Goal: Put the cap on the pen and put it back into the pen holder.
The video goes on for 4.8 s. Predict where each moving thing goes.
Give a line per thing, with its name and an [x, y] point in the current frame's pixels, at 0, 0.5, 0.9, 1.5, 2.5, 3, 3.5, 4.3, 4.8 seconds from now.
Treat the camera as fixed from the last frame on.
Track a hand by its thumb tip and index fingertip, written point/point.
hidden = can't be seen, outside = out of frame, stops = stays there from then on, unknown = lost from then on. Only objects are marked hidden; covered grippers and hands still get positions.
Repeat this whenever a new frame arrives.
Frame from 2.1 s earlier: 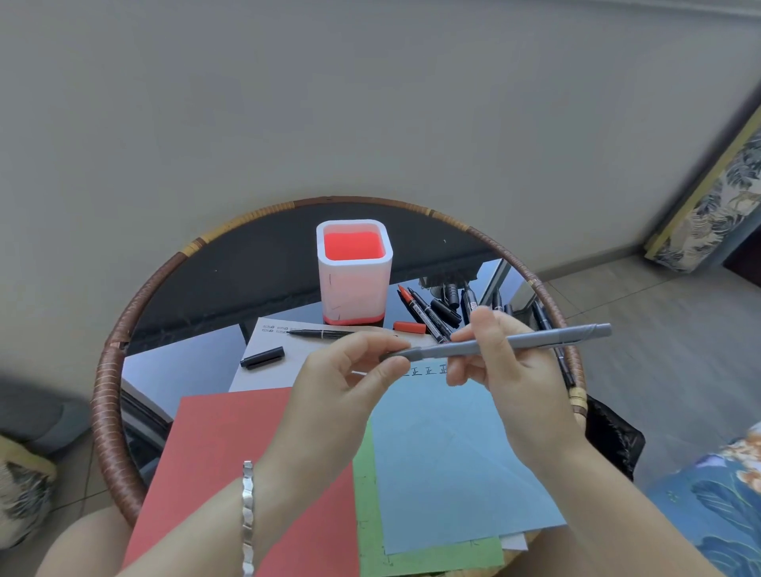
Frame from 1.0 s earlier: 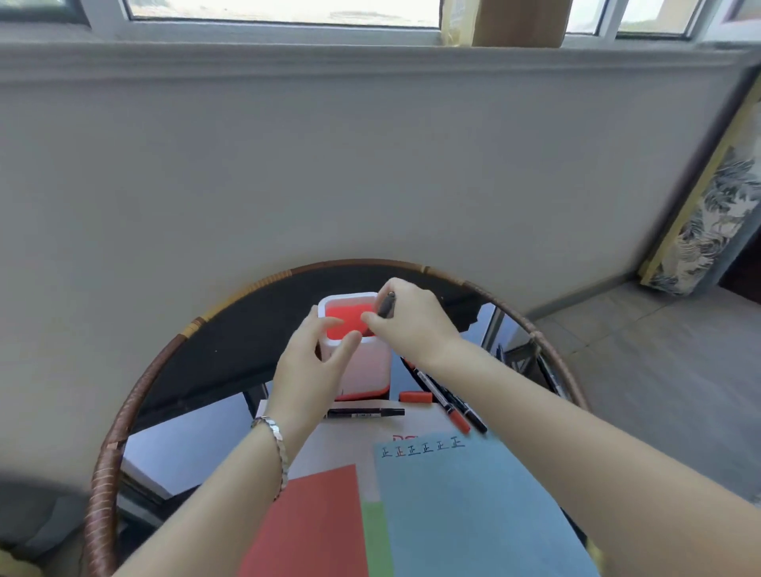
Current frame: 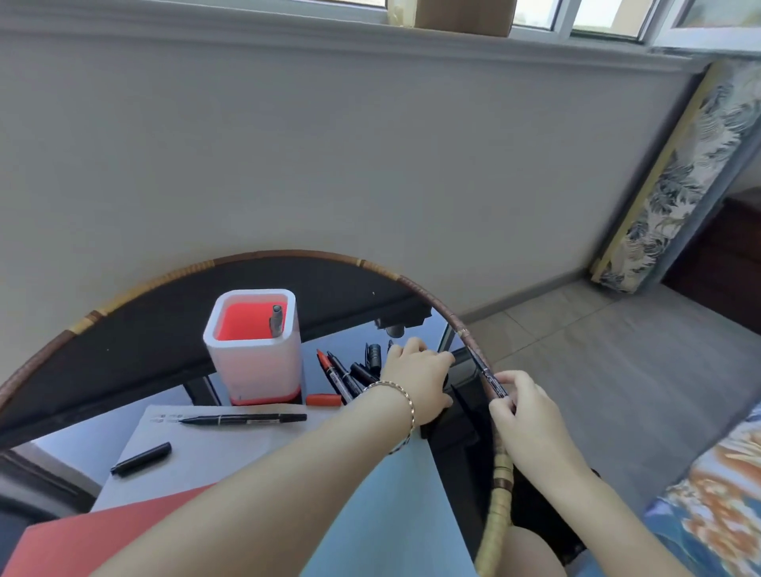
slim black pen: [491, 379] [461, 375] [393, 393] [297, 447] [308, 433] [273, 471] [276, 451] [229, 324] [217, 332]
black pen cap: hidden [400, 375] [246, 403] [202, 455] [171, 449] [197, 486] [211, 457] [226, 314] [208, 324]
slim black pen: [324, 437] [324, 437] [324, 437] [324, 437] [324, 437] [324, 437] [324, 437] [472, 382] [466, 405]
left hand: [447, 388]/[446, 356] [407, 371]/[412, 360] [247, 405]/[251, 389] [225, 446]/[223, 441] [185, 458]/[203, 427] [243, 498]/[236, 451] [259, 451]/[245, 437] [239, 321]/[222, 283] [408, 393]/[408, 360]
right hand: [497, 398]/[485, 374] [472, 392]/[457, 375] [392, 404]/[394, 396] [321, 453]/[301, 441] [320, 446]/[302, 432] [289, 469]/[287, 453] [295, 447]/[263, 458] [479, 415]/[459, 391] [474, 416]/[449, 397]

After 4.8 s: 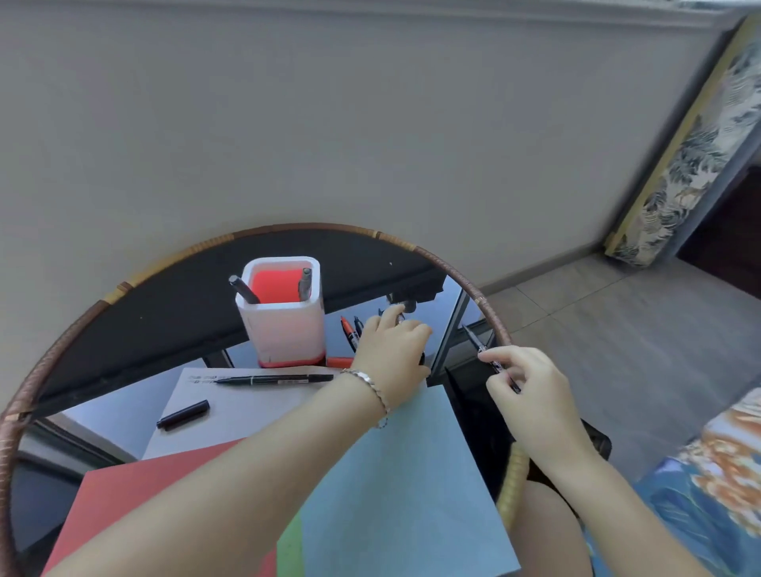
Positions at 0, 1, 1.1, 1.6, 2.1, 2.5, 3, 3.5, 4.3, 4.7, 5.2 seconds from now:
slim black pen: [491, 359] [402, 380] [393, 388] [392, 398] [376, 418] [364, 434] [355, 435] [340, 402] [297, 323] [280, 292] [280, 292]
black pen cap: hidden [222, 445] [211, 447] [216, 427] [250, 401] [262, 402] [288, 414] [287, 380] [279, 309] [276, 284] [276, 284]
thick silver-label marker: [376, 347] [376, 347] [376, 347] [376, 347] [376, 347] [376, 347] [376, 347] [376, 347] [480, 346] [488, 364] [477, 368]
thick black marker cap: [383, 320] [383, 320] [383, 320] [383, 320] [383, 320] [383, 320] [383, 320] [383, 320] [383, 320] [377, 329] [366, 344]
left hand: [430, 355]/[429, 325] [241, 406]/[247, 387] [232, 396]/[244, 393] [209, 393]/[219, 406] [236, 380]/[252, 375] [249, 389]/[253, 383] [283, 421]/[287, 403] [289, 376]/[295, 353] [287, 288]/[294, 257] [406, 316]/[391, 303] [351, 331]/[376, 331]
right hand: [495, 375]/[472, 356] [401, 394]/[384, 384] [390, 401]/[370, 394] [388, 417]/[368, 408] [373, 432]/[348, 420] [368, 451]/[337, 440] [318, 455]/[319, 437] [326, 419]/[312, 407] [483, 367]/[463, 346] [490, 384]/[471, 367] [469, 386]/[463, 376]

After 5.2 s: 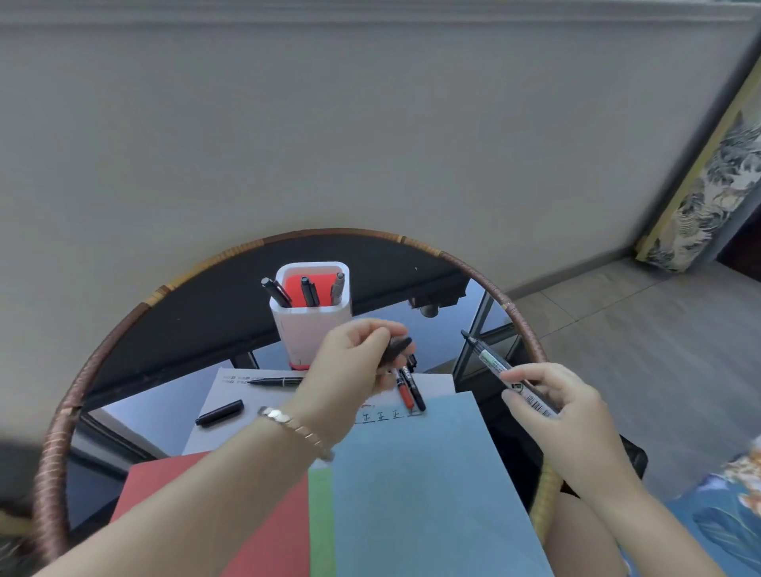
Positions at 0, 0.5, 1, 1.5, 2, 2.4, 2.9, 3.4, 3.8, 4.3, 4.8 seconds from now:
thick silver-label marker: [509, 375] [398, 430] [383, 455] [378, 438] [613, 388] hidden hidden hidden hidden hidden hidden
thick black marker cap: [396, 349] [282, 418] [313, 437] [331, 427] [562, 357] hidden hidden hidden hidden hidden hidden
slim black pen: [413, 387] [413, 387] [413, 387] [413, 387] [413, 387] [413, 387] [392, 349] [362, 353] [277, 386] [308, 416] [324, 422]
black pen cap: [411, 360] [411, 360] [411, 360] [411, 360] [411, 360] [411, 360] [411, 360] [428, 360] [427, 344] [426, 343] [388, 374]
left hand: [381, 336]/[406, 336] [288, 412]/[297, 393] [322, 440]/[321, 424] [357, 446]/[361, 419] [432, 380]/[442, 378] [418, 369]/[404, 341] [403, 373]/[396, 369] [350, 364]/[360, 379] [291, 392]/[299, 391] [320, 428]/[327, 418] [338, 436]/[341, 422]
right hand: [499, 393]/[494, 382] [399, 443]/[386, 415] [383, 471]/[363, 448] [377, 459]/[380, 435] [616, 403]/[602, 380] [583, 373]/[582, 359] [460, 361]/[447, 356] [421, 356]/[418, 340] [421, 343]/[423, 346] [432, 338]/[426, 335] [390, 374]/[387, 347]

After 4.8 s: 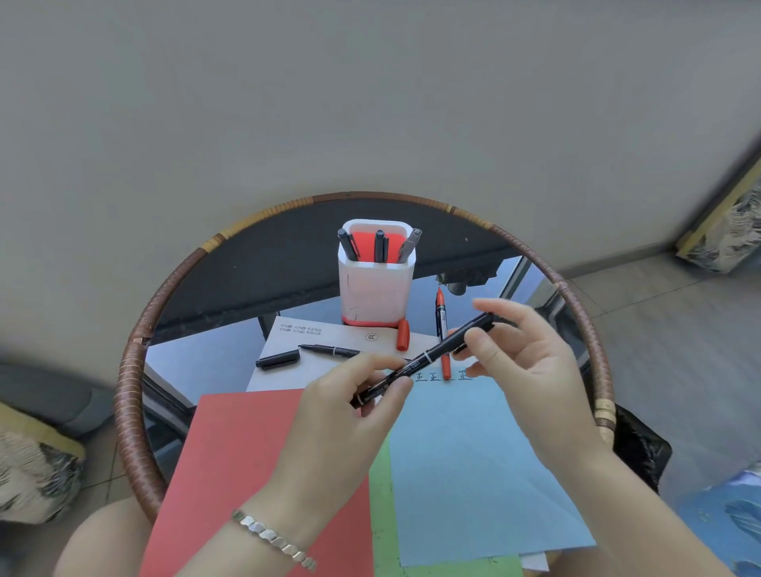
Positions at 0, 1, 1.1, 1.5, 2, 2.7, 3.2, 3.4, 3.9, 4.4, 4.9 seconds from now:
slim black pen: [414, 365] [435, 170] [409, 217] [402, 260] stops
black pen cap: [468, 330] [473, 149] [422, 198] [408, 257] stops
red and black pen: [442, 330] [442, 330] [442, 330] [442, 330] [467, 312] [513, 352] [472, 399] [467, 404] [479, 404] [458, 376] [430, 340]
red pen cap: [403, 334] [403, 334] [403, 334] [403, 334] [403, 336] [388, 315] [374, 357] [375, 359] [404, 371] [404, 348] [375, 313]
left hand: [413, 383]/[418, 371] [352, 248]/[345, 209] [358, 252]/[368, 230] [368, 256]/[371, 254] [387, 318]/[374, 329] [388, 298]/[393, 295] [367, 338]/[375, 344] [366, 341]/[377, 348] [401, 361]/[399, 360] [426, 360]/[405, 345] [326, 275]/[365, 294]
right hand: [471, 330]/[471, 303] [460, 151]/[477, 112] [415, 202]/[415, 174] [441, 255]/[440, 237] [460, 336]/[462, 302] [508, 377]/[505, 359] [464, 416]/[464, 400] [461, 419]/[460, 394] [458, 413]/[454, 397] [452, 394]/[456, 380] [422, 352]/[412, 334]

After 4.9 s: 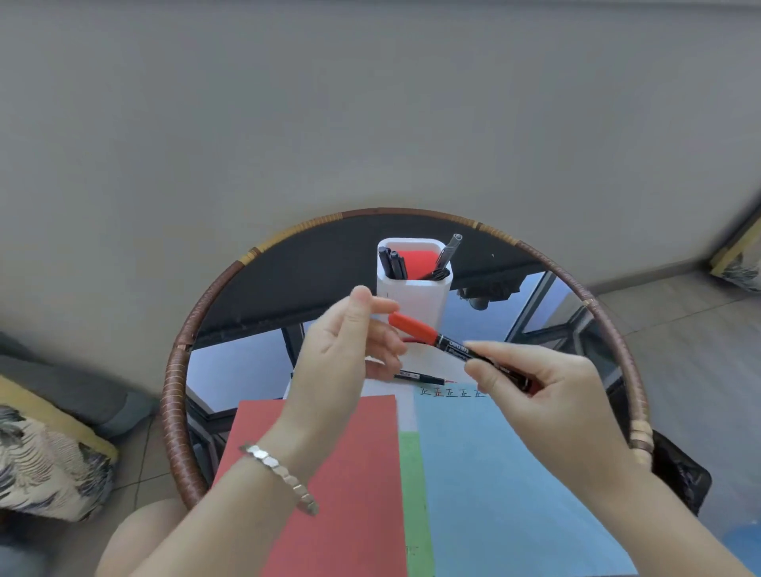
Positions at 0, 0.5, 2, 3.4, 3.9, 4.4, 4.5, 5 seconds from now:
red and black pen: [470, 355] [394, 362] hidden hidden hidden hidden hidden hidden
red pen cap: [413, 327] [354, 331] hidden hidden hidden hidden hidden hidden
slim black pen: [416, 377] [416, 377] [454, 385] [515, 403] [502, 406] [490, 399] [504, 402] [434, 227]
black pen cap: hidden hidden [313, 366] [420, 389] [447, 399] [461, 382] [475, 383] [442, 201]
left hand: [370, 290]/[405, 309] [363, 319]/[383, 340] [321, 363]/[318, 356] [429, 388]/[448, 384] [467, 403]/[483, 395] [449, 363]/[456, 341] [394, 303]/[390, 258] [402, 271]/[411, 239]
right hand: [460, 367]/[453, 349] [409, 377]/[387, 378] [470, 392]/[450, 382] [505, 410]/[506, 408] [489, 402]/[476, 395] [482, 413]/[458, 406] [493, 410]/[472, 405] [425, 236]/[429, 176]

